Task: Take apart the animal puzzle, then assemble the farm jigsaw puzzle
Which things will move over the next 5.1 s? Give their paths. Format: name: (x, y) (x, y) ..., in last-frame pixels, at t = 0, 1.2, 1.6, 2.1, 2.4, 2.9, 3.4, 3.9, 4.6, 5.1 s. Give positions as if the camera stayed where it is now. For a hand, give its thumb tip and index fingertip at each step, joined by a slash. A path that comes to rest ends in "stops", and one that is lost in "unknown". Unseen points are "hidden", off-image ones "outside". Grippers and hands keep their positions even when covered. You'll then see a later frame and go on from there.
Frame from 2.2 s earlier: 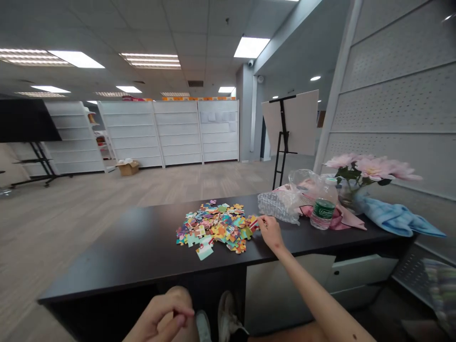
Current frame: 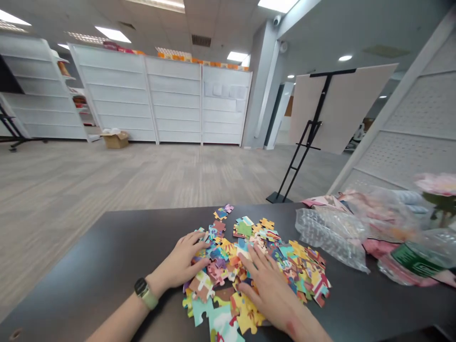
pile of colorful jigsaw pieces: (249, 271) (251, 272) (251, 275) (254, 275) (251, 273) (233, 274) (245, 274) (240, 275) (243, 270) (244, 272)
small handful of jigsaw pieces: hidden hidden hidden hidden hidden hidden hidden hidden (189, 318) (187, 334)
left hand: (207, 260)/(211, 247) (216, 296)/(220, 281) (220, 301)/(225, 260) outside/(237, 269) (258, 339)/(263, 267) outside/(201, 268) outside/(236, 290) (226, 328)/(229, 249) outside/(202, 306) outside/(212, 300)
right hand: (240, 284)/(238, 256) (231, 299)/(230, 263) (238, 279)/(242, 249) (274, 258)/(273, 235) (267, 280)/(270, 247) (232, 285)/(231, 253) outside/(238, 293) (272, 290)/(266, 266) (232, 313)/(229, 284) (236, 304)/(232, 276)

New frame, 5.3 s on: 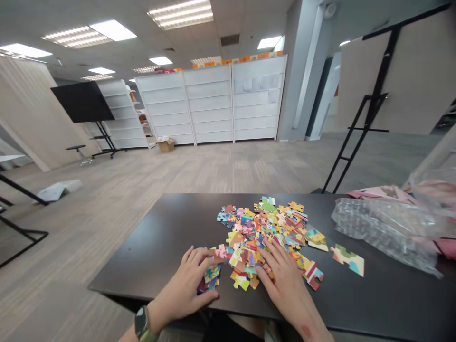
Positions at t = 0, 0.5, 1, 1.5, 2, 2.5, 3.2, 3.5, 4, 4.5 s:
small handful of jigsaw pieces: (212, 273) (204, 295) (205, 301) (202, 280) (194, 294) (167, 269) hidden hidden hidden hidden
left hand: (219, 300)/(224, 260) (206, 321)/(219, 297) (201, 305)/(217, 302) (201, 277)/(213, 270) (203, 316)/(207, 293) (181, 265)/(185, 262) (260, 259)/(267, 228) (253, 281)/(266, 238) (255, 269)/(260, 228) (253, 248)/(257, 229)
right hand: (259, 267)/(256, 249) (259, 267)/(256, 250) (261, 267)/(256, 251) (261, 267)/(256, 250) (262, 267)/(257, 250) (251, 288)/(257, 244) (258, 285)/(265, 242) (284, 277)/(271, 255) (277, 224)/(277, 219) (291, 209)/(293, 204)

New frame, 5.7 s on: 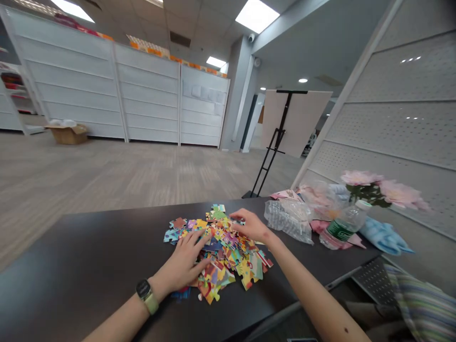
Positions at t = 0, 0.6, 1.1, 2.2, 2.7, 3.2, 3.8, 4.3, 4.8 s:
left hand: (208, 258)/(214, 235) (207, 257)/(213, 237) (189, 232)/(190, 224) (203, 232)/(212, 222) (199, 249)/(200, 226) (204, 266)/(209, 240) (179, 240)/(192, 231) (197, 241)/(214, 228) (236, 270)/(242, 236)
right hand: (236, 221)/(232, 214) (253, 290)/(249, 278) (242, 257)/(239, 245) (243, 259)/(243, 241) (240, 264)/(243, 233) (220, 270)/(219, 246) (249, 242)/(237, 227) (253, 254)/(247, 242) (252, 254)/(246, 245)

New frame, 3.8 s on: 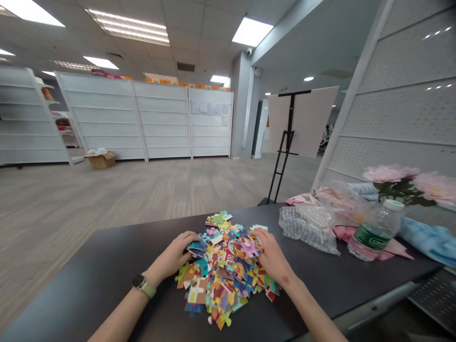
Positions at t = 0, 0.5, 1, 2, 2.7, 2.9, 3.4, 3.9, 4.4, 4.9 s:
pile of colorful jigsaw pieces: (224, 269) (229, 268) (227, 267) (224, 270) (227, 268) (228, 269) (229, 269) (229, 269) (233, 270) (235, 272)
green jigsaw piece with cream edge: hidden hidden hidden hidden hidden hidden hidden (214, 237) (207, 246) (221, 242)
left hand: (191, 251)/(203, 242) (207, 252)/(223, 239) (248, 284)/(252, 246) (191, 261)/(203, 260) (202, 241)/(207, 238) (220, 220)/(221, 213) (222, 228)/(222, 219) (215, 241)/(217, 230) (191, 309)/(199, 248) (224, 303)/(225, 249)
right hand: (261, 253)/(248, 237) (267, 266)/(260, 253) (266, 267)/(259, 256) (212, 240)/(209, 230) (269, 265)/(264, 254) (277, 264)/(273, 256) (280, 261)/(273, 257) (266, 237)/(258, 229) (266, 242)/(259, 231) (248, 288)/(244, 247)

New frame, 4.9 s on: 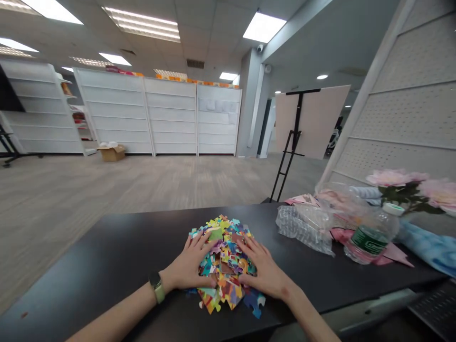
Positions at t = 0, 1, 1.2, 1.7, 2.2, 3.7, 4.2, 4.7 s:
pile of colorful jigsaw pieces: (227, 261) (229, 262) (228, 262) (248, 253) (253, 253) (254, 245) stops
green jigsaw piece with cream edge: (216, 234) (224, 237) (239, 227) (239, 227) (239, 227) (202, 270) (189, 264) (192, 261)
left hand: (215, 289)/(219, 240) (221, 237)/(221, 234) (198, 312)/(219, 251) (247, 311)/(249, 250) (228, 227)/(222, 213) (192, 289)/(205, 269) (186, 273)/(198, 262) (191, 275)/(198, 250)
right hand: (238, 277)/(238, 240) (255, 262)/(252, 243) (250, 278)/(247, 247) (263, 284)/(260, 246) (264, 266)/(262, 245) (242, 277)/(240, 272) stops

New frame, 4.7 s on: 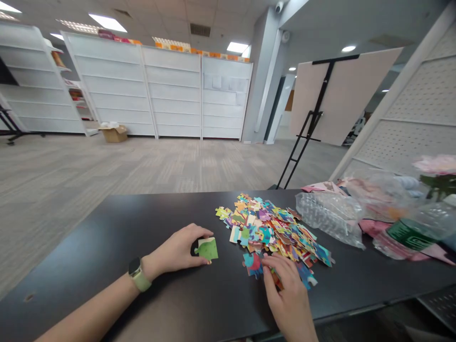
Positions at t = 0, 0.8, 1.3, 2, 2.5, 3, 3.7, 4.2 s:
green jigsaw piece with cream edge: (207, 249) (219, 237) stops
yellow-green jigsaw piece: (223, 213) (223, 213) (195, 224) (215, 277) (223, 294) (216, 293) (207, 284) (199, 277)
mint green jigsaw piece: hidden hidden hidden (280, 269) (280, 269) (252, 278) (224, 289) (218, 277)
red and white jigsaw piece: hidden hidden hidden (313, 264) (258, 294) (263, 287) (247, 281) (235, 264)
left hand: (208, 264)/(214, 238) (215, 227)/(221, 213) (205, 225)/(196, 223) (214, 290)/(227, 289) (214, 313)/(236, 287) (207, 320)/(217, 285) (205, 293)/(223, 278) (208, 251)/(219, 243)
right hand: (267, 269)/(261, 264) (247, 285)/(242, 260) (255, 292)/(247, 267) (321, 283)/(316, 259) (265, 306)/(259, 284) (259, 299)/(249, 283) (261, 293)/(255, 275) (244, 276)/(237, 262)

